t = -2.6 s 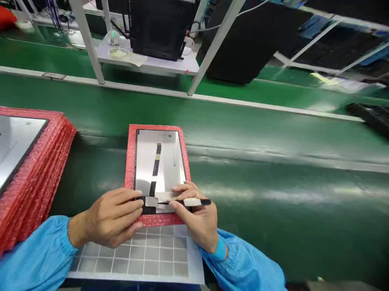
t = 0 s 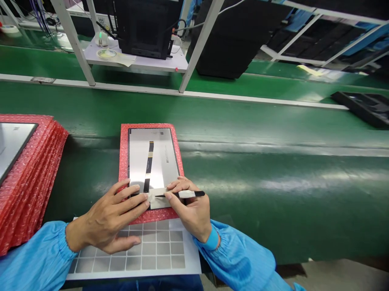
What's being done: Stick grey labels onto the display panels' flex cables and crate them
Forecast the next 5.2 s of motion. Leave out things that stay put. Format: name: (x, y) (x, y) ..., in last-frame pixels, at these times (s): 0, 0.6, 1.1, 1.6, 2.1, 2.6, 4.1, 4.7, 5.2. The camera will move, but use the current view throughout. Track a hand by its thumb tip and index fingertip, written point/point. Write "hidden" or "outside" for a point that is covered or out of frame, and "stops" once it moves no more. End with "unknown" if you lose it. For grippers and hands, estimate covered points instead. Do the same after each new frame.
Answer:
black tweezers with white grip: (182, 194) (184, 194) (178, 196) (179, 196) (179, 196) (181, 194) (184, 193) (193, 177) (188, 177)
left hand: (139, 236)/(149, 204) (131, 239)/(153, 208) (126, 234)/(143, 208) (126, 235)/(144, 210) (125, 237)/(146, 211) (135, 241)/(156, 209) (120, 174)/(119, 163) (125, 164)/(117, 172) (127, 167)/(116, 177)
right hand: (167, 191)/(173, 194) (169, 189)/(173, 193) (163, 195)/(169, 196) (163, 195)/(170, 196) (163, 195)/(169, 196) (166, 192)/(171, 194) (168, 192)/(172, 193) (184, 180)/(193, 189) (178, 182)/(188, 190)

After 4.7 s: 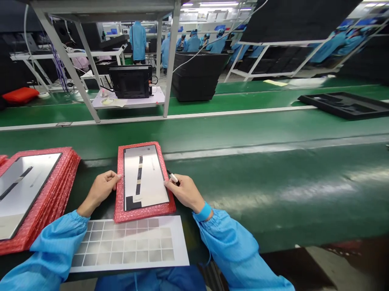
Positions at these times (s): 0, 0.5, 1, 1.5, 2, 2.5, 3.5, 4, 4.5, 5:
display panel on red bubble wrap: (143, 178) (142, 177) (143, 177) (143, 175) (9, 188) (10, 191) outside stops
black tweezers with white grip: (174, 179) (170, 179) (168, 180) (173, 176) (173, 173) (173, 173) (174, 173) (216, 177) (224, 220) (198, 244)
grey label: (137, 198) (137, 198) (137, 198) (134, 194) outside outside outside outside hidden hidden
left hand: (122, 174)/(117, 182) (124, 175)/(116, 185) (123, 174)/(114, 185) (131, 172)/(130, 169) outside outside outside (137, 267)/(145, 247) (130, 256)/(139, 245) (129, 254)/(137, 243)
right hand: (167, 181)/(175, 188) (163, 183)/(172, 190) (162, 185)/(169, 190) (163, 178)/(172, 186) (165, 176)/(172, 185) (165, 175)/(172, 184) (165, 175)/(172, 185) (202, 173)/(201, 183) (208, 212)/(211, 225) (191, 241)/(189, 224)

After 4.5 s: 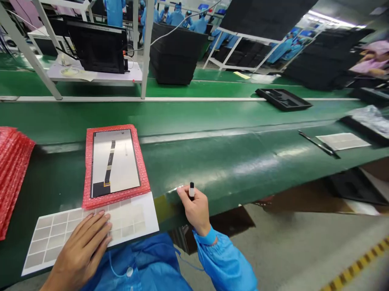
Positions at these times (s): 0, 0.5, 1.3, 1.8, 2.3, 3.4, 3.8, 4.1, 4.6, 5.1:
black tweezers with white grip: (191, 192) (168, 214) (161, 214) (200, 198) (200, 199) (195, 204) stops
left hand: (104, 236)/(113, 225) (103, 234)/(111, 223) (103, 235)/(112, 227) (168, 239)/(174, 216) (167, 235)/(173, 217) (164, 236)/(174, 214) stops
right hand: (179, 187)/(180, 197) (163, 213)/(162, 199) (159, 209)/(158, 201) (195, 194)/(178, 197) (184, 194)/(182, 198) (181, 204)/(181, 202) stops

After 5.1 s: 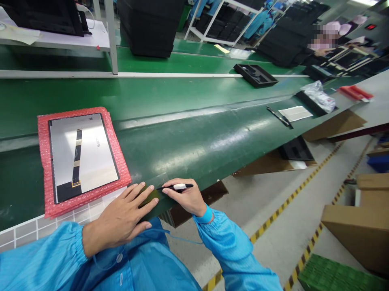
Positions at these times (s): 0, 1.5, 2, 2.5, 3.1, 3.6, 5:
black tweezers with white grip: (177, 186) hidden hidden (124, 155) (107, 164) stops
small yellow tape strip: (156, 192) hidden hidden (95, 168) (74, 181) (73, 181) (77, 180)
left hand: (149, 223)/(158, 200) (71, 196)/(64, 196) (76, 198)/(72, 190) (63, 203)/(66, 195) (64, 201)/(66, 192) stops

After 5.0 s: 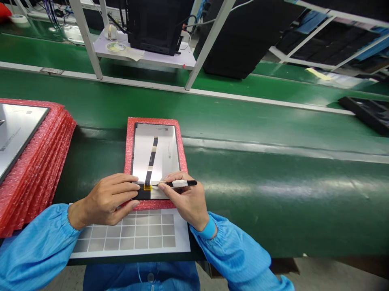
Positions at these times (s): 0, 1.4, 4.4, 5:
black tweezers with white grip: (176, 184) (180, 183) hidden (200, 221)
left hand: (136, 200)/(139, 196) (139, 220)/(153, 195) (139, 224)/(147, 219) (162, 245)/(172, 227)

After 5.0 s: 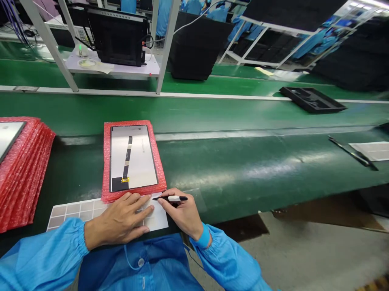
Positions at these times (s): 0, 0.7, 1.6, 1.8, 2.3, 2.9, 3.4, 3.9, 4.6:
black tweezers with white grip: (172, 198) (171, 198) (171, 199) (171, 199) (176, 199) (174, 203) (188, 187) (160, 166) (154, 173)
grey label: hidden (147, 202) (147, 202) (147, 202) (147, 202) (148, 204) (156, 191) (131, 175) (126, 179)
left hand: (145, 226)/(152, 209) (146, 229)/(153, 209) (146, 229)/(152, 209) (146, 228)/(153, 209) (144, 230)/(152, 212) (143, 228)/(153, 212) (139, 219)/(145, 209) (118, 199)/(123, 188) (116, 195)/(118, 188)
right hand: (159, 198)/(160, 198) (159, 198)/(159, 198) (159, 199)/(160, 198) (159, 199)/(160, 198) (162, 199)/(162, 199) (161, 202)/(161, 202) (172, 187)/(179, 186) (147, 169)/(153, 167) (142, 174)/(147, 174)

